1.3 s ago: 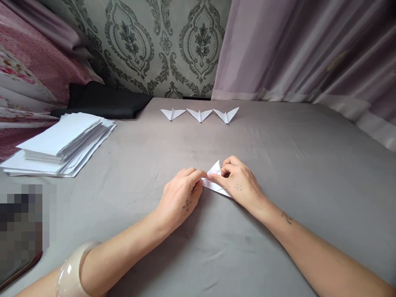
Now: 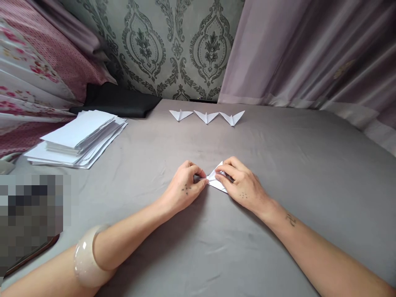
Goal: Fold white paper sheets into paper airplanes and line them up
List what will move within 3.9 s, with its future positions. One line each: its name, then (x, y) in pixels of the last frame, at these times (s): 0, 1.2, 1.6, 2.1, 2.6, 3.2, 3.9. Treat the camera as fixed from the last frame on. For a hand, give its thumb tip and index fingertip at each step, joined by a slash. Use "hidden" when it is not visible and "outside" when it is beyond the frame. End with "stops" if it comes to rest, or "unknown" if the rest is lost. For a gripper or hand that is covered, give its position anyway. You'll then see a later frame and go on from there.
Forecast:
white paper airplane: (217, 179) (221, 190) (223, 212) (226, 212) (228, 206) (229, 211) (217, 190)
left hand: (206, 179)/(206, 181) (218, 188)/(213, 178) (216, 195)/(208, 195) (208, 180)/(213, 194) (214, 195)/(216, 185) (218, 199)/(215, 194) (199, 185)/(207, 188)
right hand: (220, 175)/(215, 172) (219, 180)/(215, 182) (222, 202)/(215, 199) (221, 198)/(220, 200) (223, 195)/(219, 194) (223, 197)/(221, 201) (230, 185)/(217, 188)

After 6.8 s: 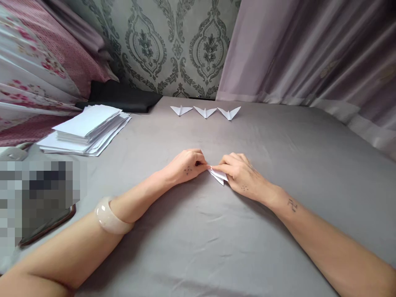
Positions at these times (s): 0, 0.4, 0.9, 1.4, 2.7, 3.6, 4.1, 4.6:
white paper airplane: (218, 175) (217, 174) (219, 170) (227, 151) (230, 153) (218, 166) (220, 167) (221, 164)
left hand: (209, 166)/(206, 171) (208, 166)/(207, 167) (209, 164)/(207, 166) (211, 155)/(213, 155) (227, 166)/(221, 170) (211, 158)/(209, 162) (214, 172)/(219, 172) (207, 172)/(219, 173)
right hand: (227, 170)/(211, 172) (233, 173)/(216, 176) (229, 160)/(226, 162) (226, 155)/(227, 162) (222, 160)/(231, 172) (222, 165)/(229, 179) (225, 168)/(223, 173) (224, 172)/(226, 180)

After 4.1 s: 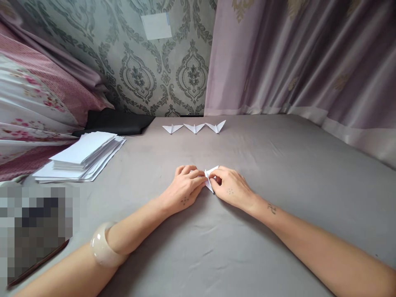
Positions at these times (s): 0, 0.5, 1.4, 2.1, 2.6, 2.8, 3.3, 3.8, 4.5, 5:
white paper airplane: (210, 178) (210, 175) (232, 139) (235, 128) (237, 129) (237, 129) (236, 128) (210, 140) (196, 156) (192, 156)
left hand: (204, 183)/(209, 183) (198, 184)/(210, 184) (189, 169)/(199, 168) (192, 172)/(201, 174) (193, 172)/(200, 175) (193, 173)/(200, 175) (193, 173)/(200, 176) (190, 156)/(191, 154) (190, 161)/(191, 161) (190, 160)/(190, 161)
right hand: (215, 179)/(213, 184) (214, 182)/(216, 190) (240, 145)/(237, 148) (235, 129)/(240, 129) (248, 132)/(251, 133) (246, 135)/(250, 136) (237, 129)/(242, 129) (216, 145)/(215, 149) (201, 169)/(199, 174) (194, 172)/(197, 174)

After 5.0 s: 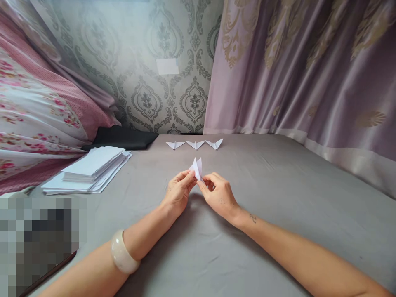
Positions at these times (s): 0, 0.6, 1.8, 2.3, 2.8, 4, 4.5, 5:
white paper airplane: (197, 168) (197, 168) (235, 148) (233, 144) hidden (233, 145) stops
right hand: (199, 183)/(202, 185) (201, 180)/(201, 183) (238, 155)/(234, 156) (230, 149)/(235, 148) unknown

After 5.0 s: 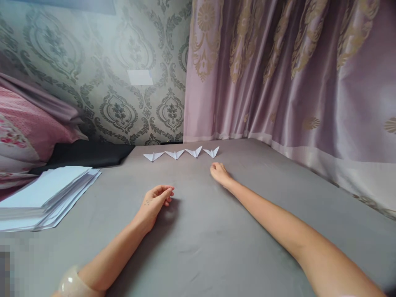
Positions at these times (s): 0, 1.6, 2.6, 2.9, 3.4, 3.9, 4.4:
left hand: (175, 188)/(174, 191) (5, 200)/(3, 201) (48, 209)/(50, 191) (38, 211)/(47, 191) (40, 208)/(45, 192) (36, 208)/(44, 194) (35, 204)/(42, 197)
right hand: (209, 168)/(210, 166) (198, 199)/(193, 197) (196, 198)/(193, 192) stops

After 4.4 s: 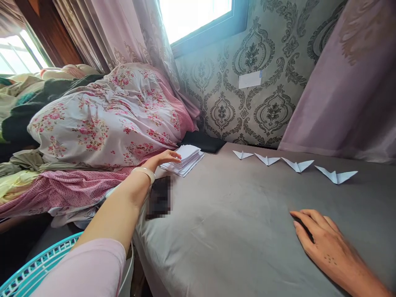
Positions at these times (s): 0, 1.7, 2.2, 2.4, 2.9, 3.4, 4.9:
white paper sheet: hidden (194, 148) (194, 148) (191, 147) (187, 146) (179, 136) (279, 214)
right hand: (295, 224)/(290, 215) (295, 225)/(290, 216) (295, 225)/(289, 215) (295, 224)/(290, 216) (295, 224)/(290, 216) (295, 223)/(289, 215) (316, 241)/(283, 220)

